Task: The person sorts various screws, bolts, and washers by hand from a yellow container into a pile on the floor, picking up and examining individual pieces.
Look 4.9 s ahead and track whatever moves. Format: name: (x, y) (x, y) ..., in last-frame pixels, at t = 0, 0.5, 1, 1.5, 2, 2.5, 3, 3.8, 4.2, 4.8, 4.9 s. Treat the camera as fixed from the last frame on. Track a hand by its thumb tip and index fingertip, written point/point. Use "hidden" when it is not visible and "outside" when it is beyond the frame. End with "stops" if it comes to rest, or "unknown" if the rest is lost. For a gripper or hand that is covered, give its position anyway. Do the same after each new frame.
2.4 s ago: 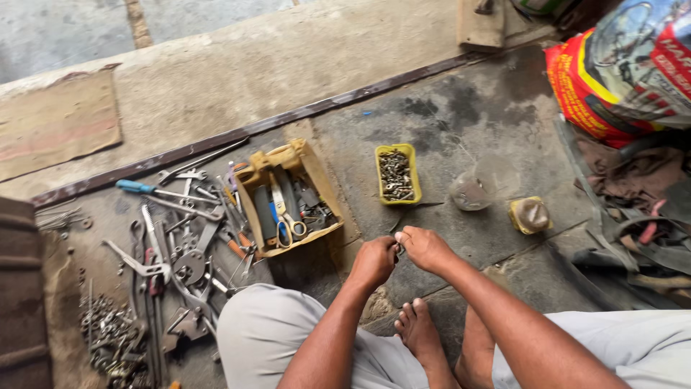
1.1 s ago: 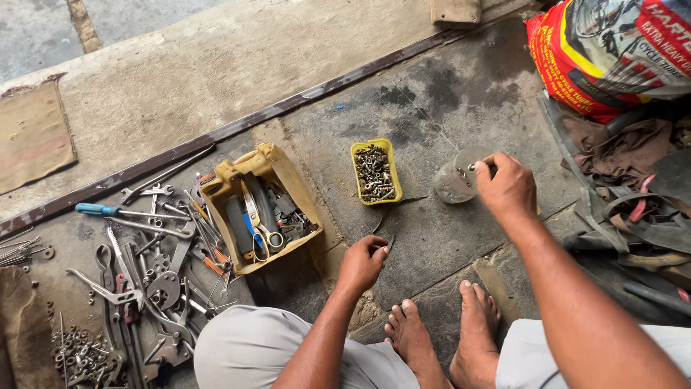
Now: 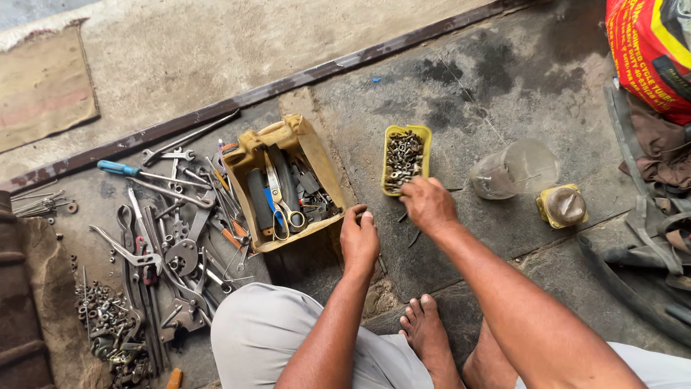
small yellow plastic container: (406, 161) (393, 163) (393, 163) (393, 163) (393, 163) (397, 158) (400, 172) (411, 186) (422, 196) (420, 190) (417, 187)
heap of screws, bolts and washers: (404, 160) (391, 165) (391, 165) (391, 165) (391, 165) (395, 160) (401, 174) (417, 211) (419, 232) stops
long black rubber strip: (445, 191) (445, 191) (428, 194) hidden hidden hidden hidden hidden hidden hidden hidden
short black rubber strip: (415, 238) (415, 238) (415, 238) (408, 228) (401, 219) hidden hidden hidden hidden hidden hidden
left hand: (368, 214)/(365, 208) (362, 211)/(363, 205) (376, 217)/(383, 232) (373, 218)/(376, 221) (369, 217)/(373, 217) (382, 197)/(363, 192) (377, 188)/(357, 167) (395, 217)/(384, 174) (405, 230)/(393, 185) (389, 218)/(403, 185) (388, 218)/(401, 185)
right hand: (401, 198)/(403, 195) (385, 272)/(378, 248) (408, 207)/(412, 203) (419, 248)/(409, 226) (408, 223)/(411, 219) (413, 161)/(439, 141) (407, 187)/(407, 183) (416, 210)/(427, 197) (430, 220)/(436, 202) (441, 230)/(448, 209) (442, 230)/(447, 210)

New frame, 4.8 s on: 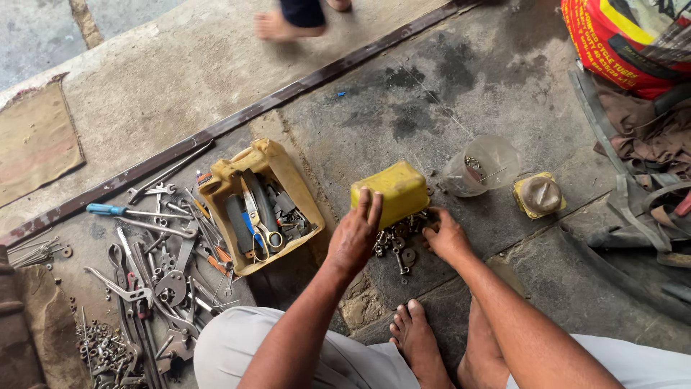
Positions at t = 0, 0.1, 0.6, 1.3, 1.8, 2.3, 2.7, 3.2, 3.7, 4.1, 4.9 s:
small yellow plastic container: (391, 194) (388, 192) (380, 188) (342, 138) (337, 144) stops
heap of screws, bolts and washers: (401, 234) (401, 232) (403, 224) (385, 200) (388, 205) (396, 213) (394, 216) (407, 223) stops
small silver screw: hidden hidden hidden hidden hidden hidden hidden hidden hidden (367, 244) (376, 233)
left hand: (365, 225)/(374, 191) (364, 224)/(372, 191) (358, 224)/(367, 190) (331, 159)/(317, 154) (320, 184)/(318, 184) (338, 231)/(340, 215) (339, 225)/(341, 216) (362, 227)/(365, 234) (372, 234)/(375, 238) (373, 242)/(379, 241) (382, 235)/(383, 237)
right hand: (426, 230)/(432, 209) (427, 230)/(432, 210) (442, 212)/(453, 184) (366, 214)/(363, 190) (411, 244)/(404, 216) (412, 247)/(409, 222) (416, 265)/(409, 243) (398, 265)/(409, 269) (445, 249)/(442, 241) (438, 234)/(449, 236) (464, 236)/(451, 230)

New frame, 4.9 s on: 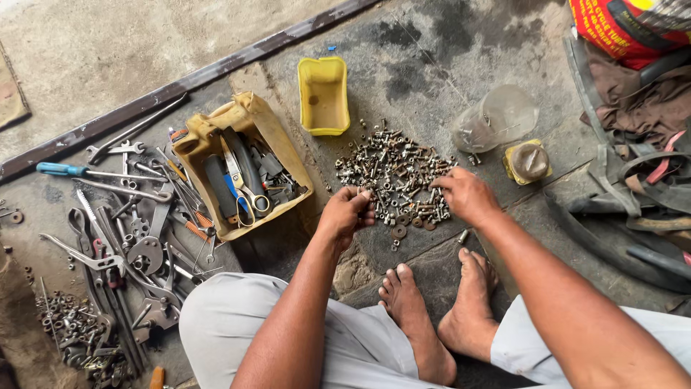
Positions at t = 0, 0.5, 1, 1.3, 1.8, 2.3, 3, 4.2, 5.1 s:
silver cylindrical metal sleeve: (463, 236) (463, 236) (463, 237) (441, 227) (411, 231) stops
left hand: (368, 192)/(368, 195) (369, 189)/(370, 192) (366, 194)/(366, 197) (367, 194)/(368, 196) (363, 194)/(364, 191) (371, 199)/(371, 199) (338, 175)/(337, 167) (316, 164)/(318, 161) (309, 163)/(317, 160)
right hand: (447, 193)/(434, 187) (432, 177)/(433, 170) (463, 226)/(478, 217) (439, 234)/(447, 220) (428, 225)/(431, 215) (426, 212)/(429, 206) (405, 213)/(399, 201) (390, 198)/(387, 184) (372, 187)/(363, 186)

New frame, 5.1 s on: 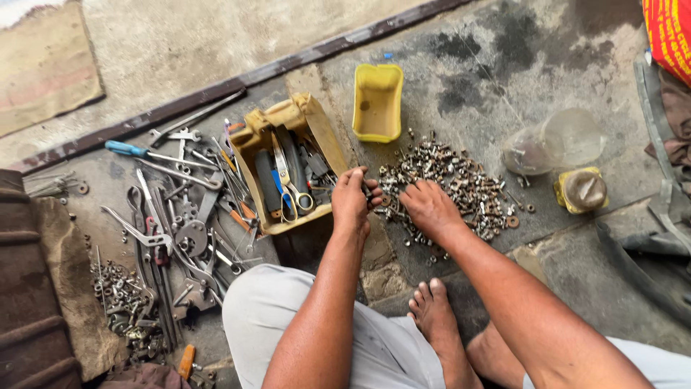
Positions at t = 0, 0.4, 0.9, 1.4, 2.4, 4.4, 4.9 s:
left hand: (358, 170)/(365, 168) (366, 168)/(373, 172) (346, 167)/(354, 165) (366, 166)/(360, 159) (364, 162)/(374, 169) (369, 142)/(370, 138) (405, 157)/(406, 157)
right hand: (416, 202)/(407, 199) (426, 193)/(429, 193) (412, 191)/(398, 172) (414, 223)/(408, 212) (398, 186)/(402, 176) (421, 129)/(428, 116) (428, 132)/(429, 122)

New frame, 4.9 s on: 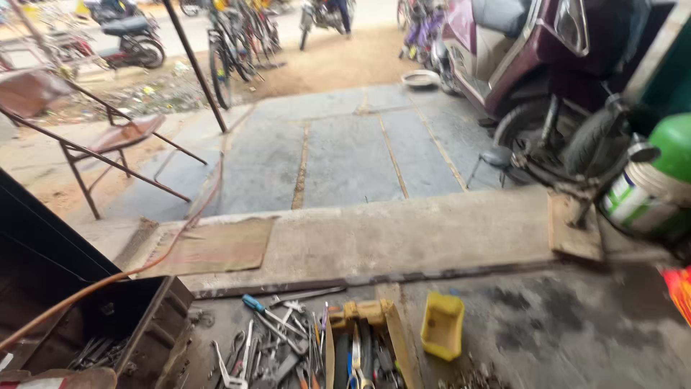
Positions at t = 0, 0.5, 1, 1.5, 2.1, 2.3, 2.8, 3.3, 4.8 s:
left hand: (459, 382)/(460, 384) outside outside outside outside outside outside outside outside
right hand: (481, 370)/(482, 361) outside outside outside outside outside outside outside outside

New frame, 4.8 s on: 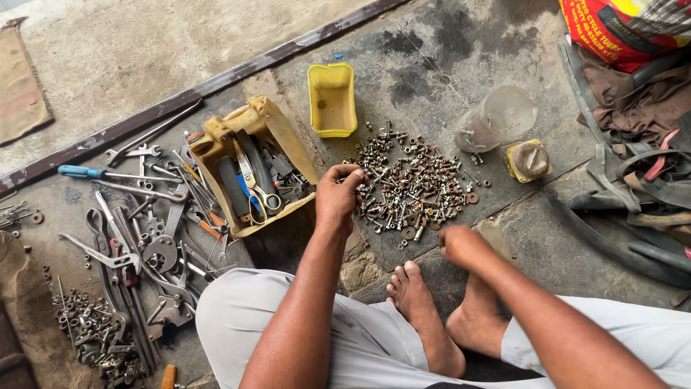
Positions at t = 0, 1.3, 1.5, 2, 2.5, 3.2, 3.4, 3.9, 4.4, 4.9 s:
short silver bolt: hidden (520, 209) (532, 224) (548, 233) (552, 238) stops
small silver screw: (361, 173) (365, 186) (369, 185) (370, 180) (367, 179) (369, 177) (370, 176) (372, 180) (391, 191) (410, 201)
left hand: (361, 171)/(360, 170) (367, 188)/(363, 183) (370, 186)/(368, 185) (372, 182)/(369, 181) (367, 180)/(365, 180) (371, 179)/(368, 179) (372, 180)/(370, 179) (372, 184)/(369, 181) (370, 187)/(378, 180) (406, 199)/(404, 202)
right hand: (442, 251)/(443, 245) (515, 213)/(522, 209) (527, 228)/(532, 225) (542, 238)/(551, 234) (428, 218)/(428, 202) (391, 238)/(383, 218) (409, 244)/(408, 223) (429, 209)/(425, 192) (423, 205)/(427, 192) (416, 204)/(415, 194)

